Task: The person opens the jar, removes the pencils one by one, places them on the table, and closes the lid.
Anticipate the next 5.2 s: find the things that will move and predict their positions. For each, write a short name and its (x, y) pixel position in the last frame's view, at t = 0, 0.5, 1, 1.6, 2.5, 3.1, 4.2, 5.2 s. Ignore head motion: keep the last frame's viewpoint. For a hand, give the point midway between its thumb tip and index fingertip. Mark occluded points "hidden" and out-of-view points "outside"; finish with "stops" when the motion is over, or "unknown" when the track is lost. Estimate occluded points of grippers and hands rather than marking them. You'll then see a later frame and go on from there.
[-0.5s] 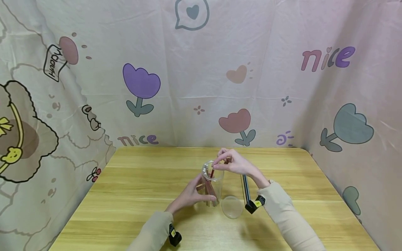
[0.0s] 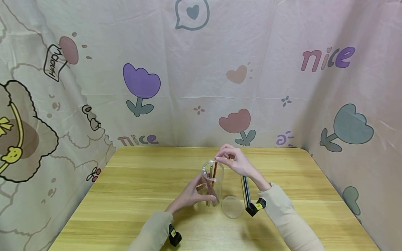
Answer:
dark red pencil: (214, 176) (215, 172) (219, 168) (224, 162) (236, 154) (245, 148) (256, 161) (256, 176)
right hand: (211, 161) (216, 153) (220, 148) (226, 145) (245, 136) (260, 133) (261, 141) (251, 154)

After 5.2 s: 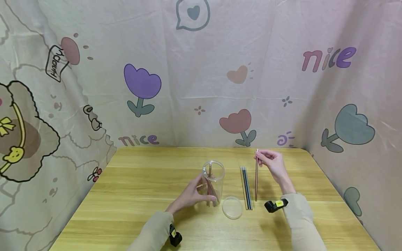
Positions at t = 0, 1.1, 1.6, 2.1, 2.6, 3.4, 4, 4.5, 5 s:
dark red pencil: (257, 176) (254, 184) (253, 185) (253, 186) (251, 187) stops
right hand: (251, 154) (246, 163) (244, 165) (245, 167) (243, 168) stops

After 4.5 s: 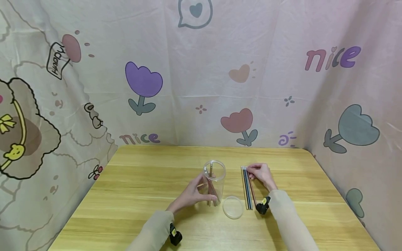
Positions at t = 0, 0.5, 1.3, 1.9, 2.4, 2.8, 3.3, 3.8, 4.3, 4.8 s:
right hand: (242, 170) (242, 170) (242, 169) (242, 163) (223, 158) (211, 161) (206, 167) (207, 170) (207, 171) (207, 165)

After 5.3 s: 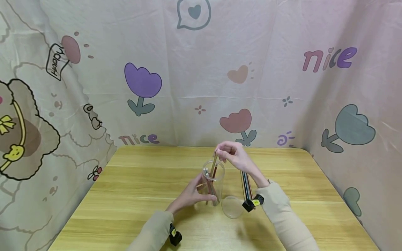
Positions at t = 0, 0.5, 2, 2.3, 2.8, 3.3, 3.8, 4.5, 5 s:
yellow pencil: (213, 169) (215, 164) (248, 143) (254, 148) (259, 166) (260, 175) (258, 180) (256, 184) (254, 185)
right hand: (211, 154) (217, 146) (269, 129) (274, 131) (265, 142) (256, 152) (251, 156) (247, 162) (247, 165)

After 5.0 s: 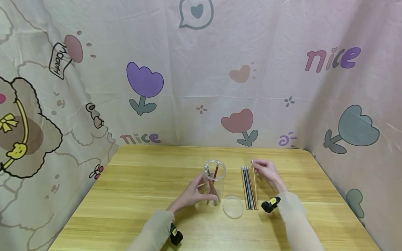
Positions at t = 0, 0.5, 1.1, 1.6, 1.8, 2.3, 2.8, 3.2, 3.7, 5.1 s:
right hand: (248, 165) (247, 166) (247, 169) (245, 170) (244, 170) (244, 170) (244, 170) (245, 169) (244, 162) (216, 163)

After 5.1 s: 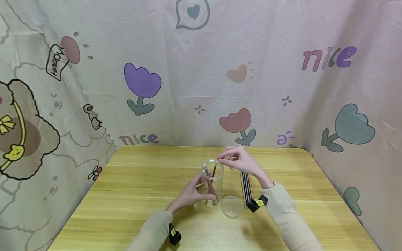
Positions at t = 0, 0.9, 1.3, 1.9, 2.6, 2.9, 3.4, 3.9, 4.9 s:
red pencil: (212, 178) (211, 178) (211, 178) (211, 177) (211, 177) (211, 177) (212, 176) (213, 173) (224, 157)
right hand: (214, 162) (208, 166) (207, 167) (206, 166) (206, 167) (206, 167) (207, 161) (211, 159) (235, 140)

